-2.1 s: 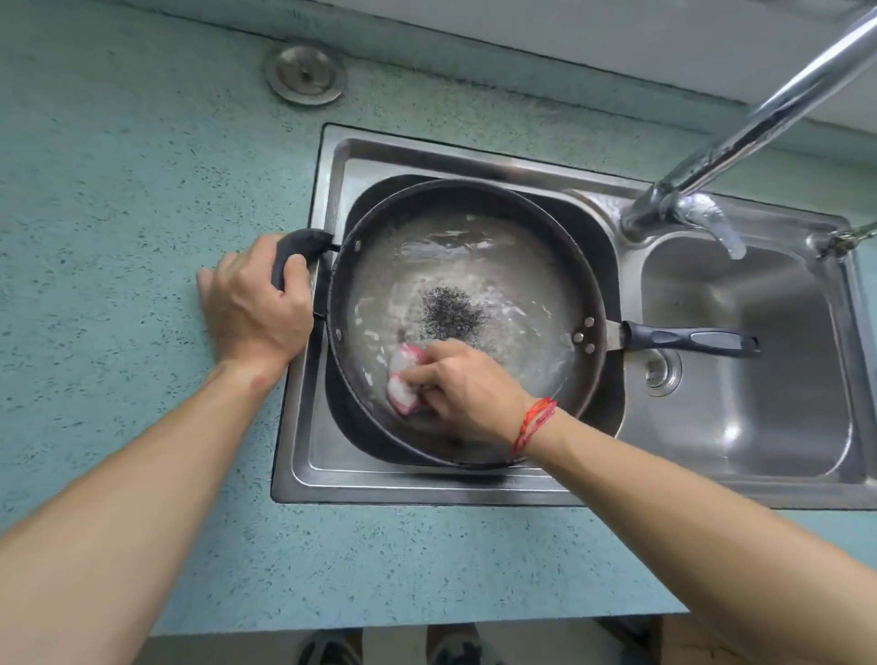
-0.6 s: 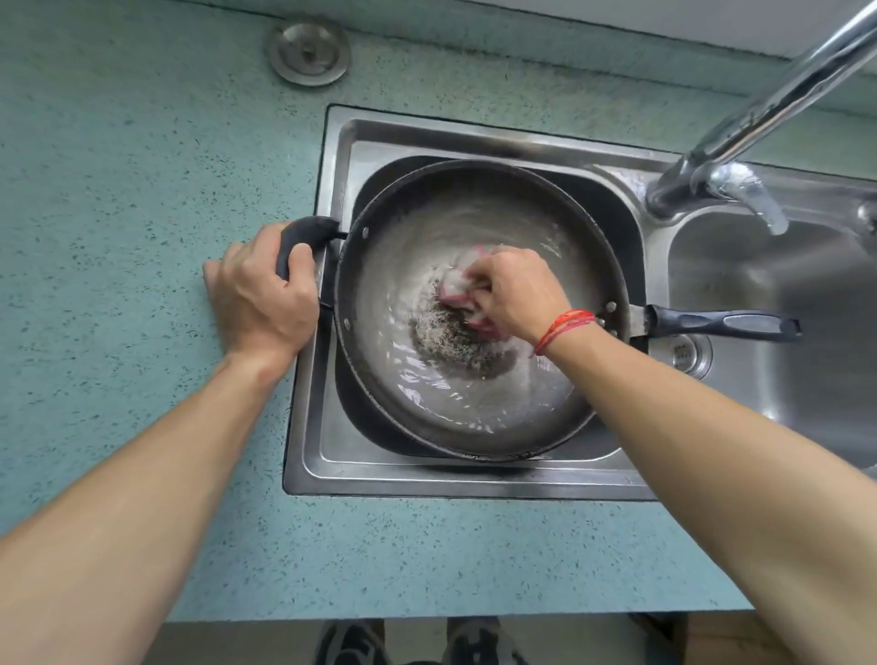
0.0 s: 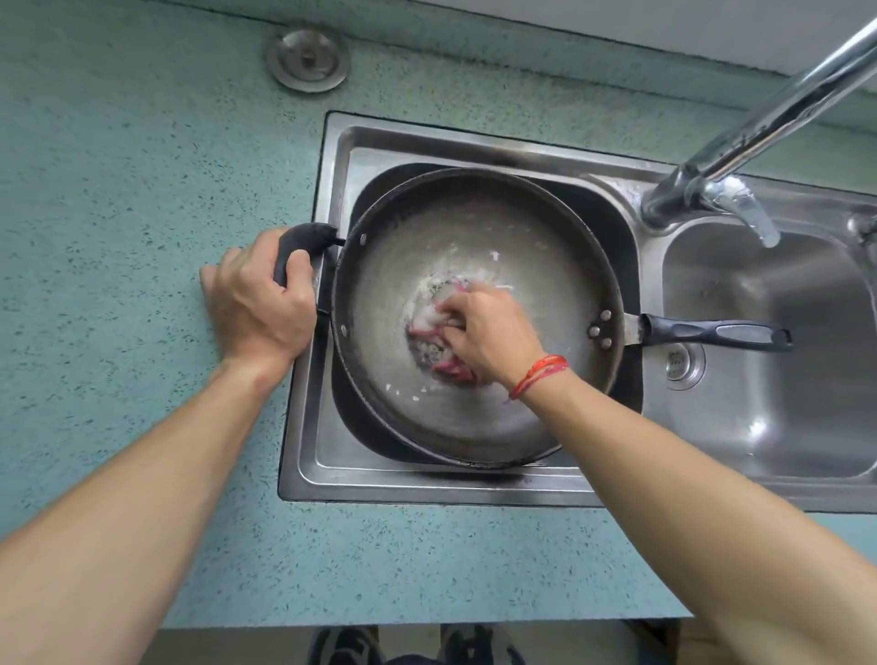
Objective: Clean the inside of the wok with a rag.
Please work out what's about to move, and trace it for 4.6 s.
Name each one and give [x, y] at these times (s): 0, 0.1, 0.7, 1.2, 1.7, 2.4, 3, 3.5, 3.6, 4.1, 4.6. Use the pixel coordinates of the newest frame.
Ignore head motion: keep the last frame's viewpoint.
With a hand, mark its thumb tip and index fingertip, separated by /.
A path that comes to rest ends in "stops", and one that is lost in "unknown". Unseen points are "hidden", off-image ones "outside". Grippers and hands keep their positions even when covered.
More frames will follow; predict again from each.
pink and white rag: [441, 333] [440, 317] [519, 380] [398, 394] [409, 230] [535, 372] [366, 347] [449, 224] [476, 228] [536, 388] [369, 354]
right hand: [448, 326]/[444, 316] [452, 307]/[446, 296] [529, 360]/[529, 367] [417, 401]/[389, 372] [419, 239]/[421, 212] [546, 358]/[548, 344] [367, 359]/[368, 356] [455, 229]/[462, 213] [485, 231]/[492, 225] [519, 377]/[560, 372] [373, 359]/[385, 354]

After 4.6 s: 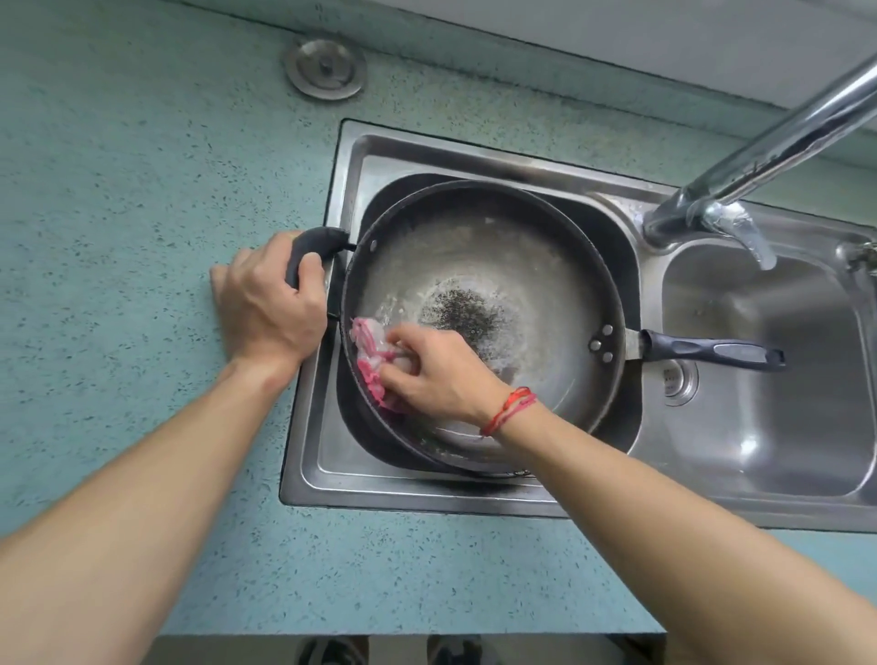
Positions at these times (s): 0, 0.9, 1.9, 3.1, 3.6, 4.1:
pink and white rag: [375, 359] [523, 354] [470, 281] [518, 384] [401, 410] [373, 378]
right hand: [379, 365]/[391, 360] [508, 351]/[542, 348] [487, 284]/[490, 274] [524, 376]/[526, 370] [407, 418]/[412, 410] [366, 374]/[375, 379]

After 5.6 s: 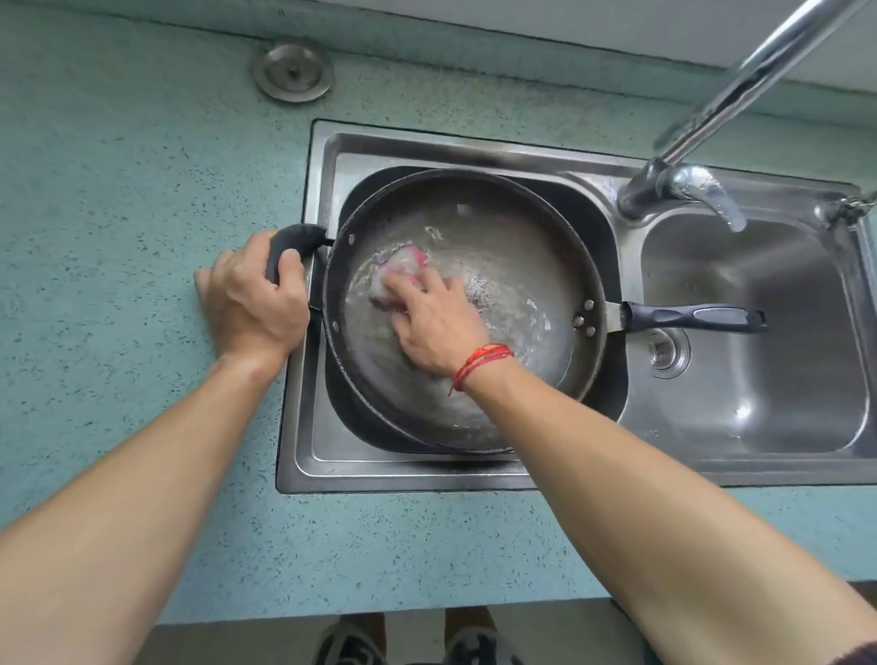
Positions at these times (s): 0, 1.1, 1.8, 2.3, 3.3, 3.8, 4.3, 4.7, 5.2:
pink and white rag: [400, 273] [510, 373] [584, 314] [560, 287] [524, 285] [494, 341] [493, 299] [516, 299] [507, 353]
left hand: [282, 247]/[290, 252] [300, 253]/[273, 232] [470, 243]/[461, 228] [572, 217]/[609, 264] [494, 328]/[543, 212] [486, 312]/[479, 280] [484, 356]/[492, 336] [504, 354]/[516, 270] [502, 300]/[502, 308]
right hand: [400, 315]/[390, 283] [499, 371]/[515, 377] [577, 242]/[591, 277] [578, 258]/[561, 234] [528, 342]/[547, 315] [501, 349]/[509, 337] [497, 327]/[514, 309] [516, 350]/[539, 340] [515, 377]/[567, 337]

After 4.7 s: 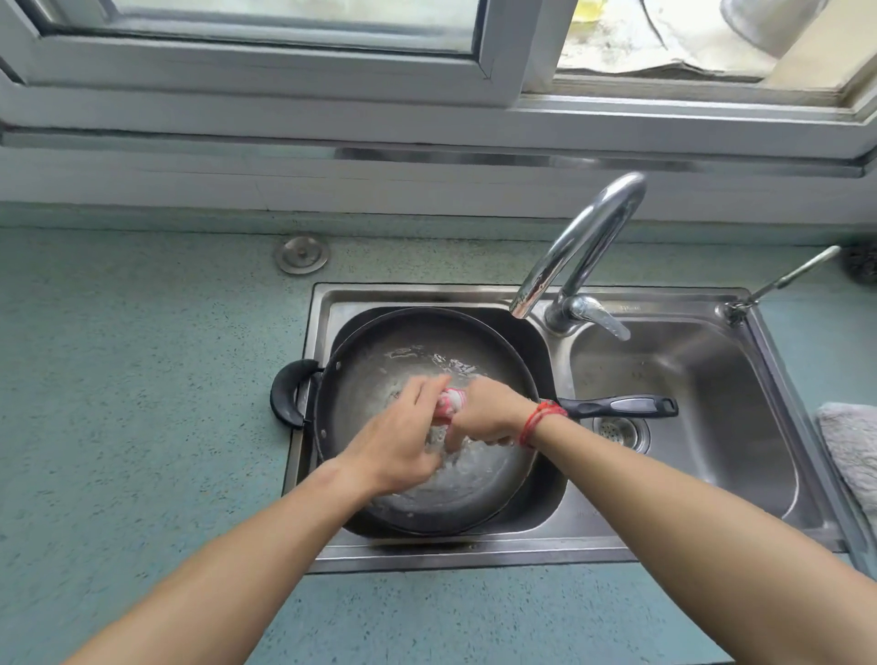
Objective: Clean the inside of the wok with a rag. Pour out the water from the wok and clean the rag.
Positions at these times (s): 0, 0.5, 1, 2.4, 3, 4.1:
pink and white rag: [448, 406] [435, 448] [437, 422] [433, 419] [405, 403] [247, 367]
left hand: [443, 449]/[448, 384] [435, 408]/[434, 414] [424, 434]/[417, 440] [433, 421]/[427, 395] [407, 416]/[393, 410] [287, 384]/[265, 380]
right hand: [449, 445]/[466, 436] [442, 466]/[466, 435] [440, 417]/[444, 416] [448, 410]/[438, 390] [481, 404]/[460, 375] [619, 396]/[616, 408]

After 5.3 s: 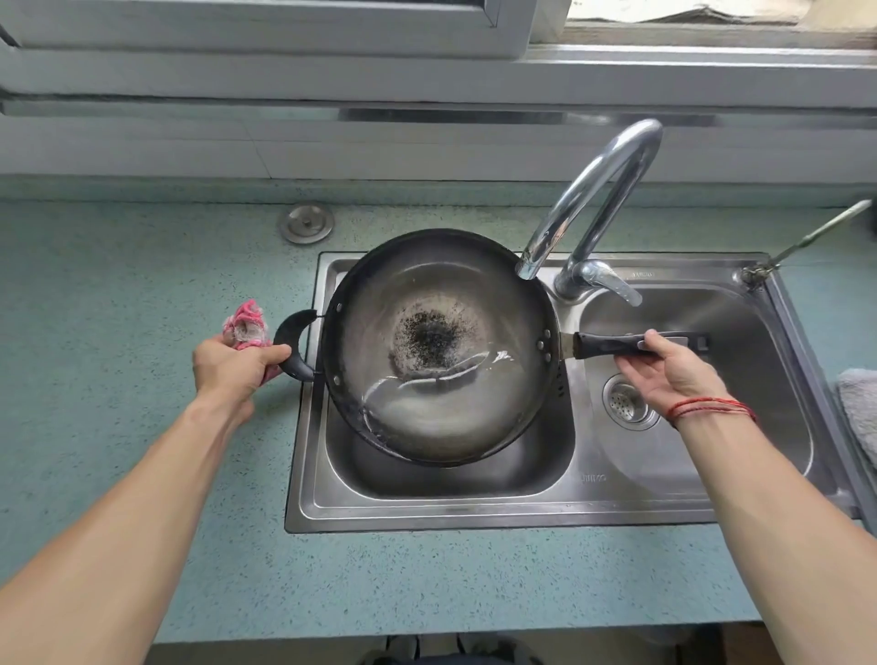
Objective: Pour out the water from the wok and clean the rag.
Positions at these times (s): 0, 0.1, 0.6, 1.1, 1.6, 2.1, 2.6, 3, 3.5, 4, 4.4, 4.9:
dark metal wok with black handles: [440, 347] [440, 344] [442, 318] [440, 280] [437, 260] [426, 256] [423, 261] [428, 288] [434, 363] [441, 389] stops
pink and white rag: [245, 328] [244, 324] [243, 314] [237, 300] [237, 297] [229, 300] [231, 302] [227, 300] [242, 334] [261, 351] [263, 349] [254, 341]
left hand: [290, 349]/[268, 339] [290, 346]/[267, 334] [286, 337]/[257, 315] [278, 321]/[245, 300] [272, 315]/[237, 297] [259, 314]/[226, 300] [257, 314]/[226, 302] [264, 323]/[231, 306] [281, 351]/[248, 336] [296, 363]/[267, 354] [296, 360]/[267, 352] [289, 355]/[258, 345]
right hand: [643, 332]/[642, 342] [645, 329]/[645, 338] [643, 302]/[640, 318] [650, 281]/[649, 285] [655, 275]/[660, 271] [645, 274]/[650, 265] [636, 278]/[636, 269] [634, 288]/[632, 290] [628, 327]/[628, 339] [615, 358]/[623, 363] [611, 358]/[618, 363] [609, 359]/[611, 365]

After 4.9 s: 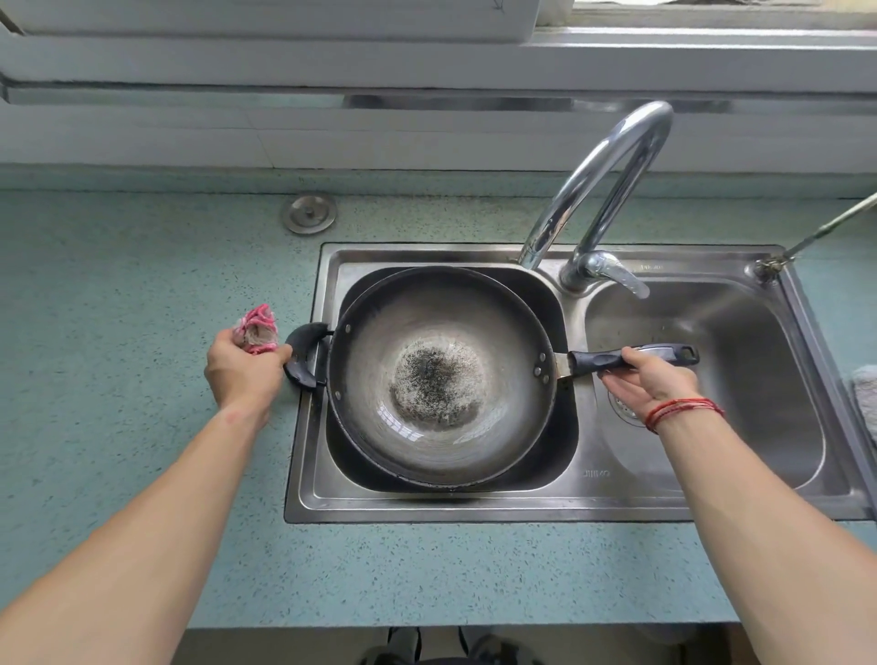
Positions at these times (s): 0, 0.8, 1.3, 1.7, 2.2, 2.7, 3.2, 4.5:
dark metal wok with black handles: [441, 377] [440, 399] stops
pink and white rag: [255, 330] [414, 368] [441, 386] [444, 363] [453, 373] [476, 332] [491, 351] [460, 378]
left hand: [290, 345]/[259, 334] [452, 410]/[421, 366] [451, 425]/[427, 378] [450, 415]/[421, 414] [407, 330]/[436, 345] [398, 308]/[408, 286] [443, 347]/[456, 331] [395, 335]/[413, 337]
right hand: [615, 353]/[616, 359] [483, 349]/[483, 353] [469, 393]/[479, 385] [448, 378]/[459, 345] [500, 348]/[476, 331] [550, 330]/[529, 318] [542, 294]/[510, 303] [510, 350]/[514, 340]

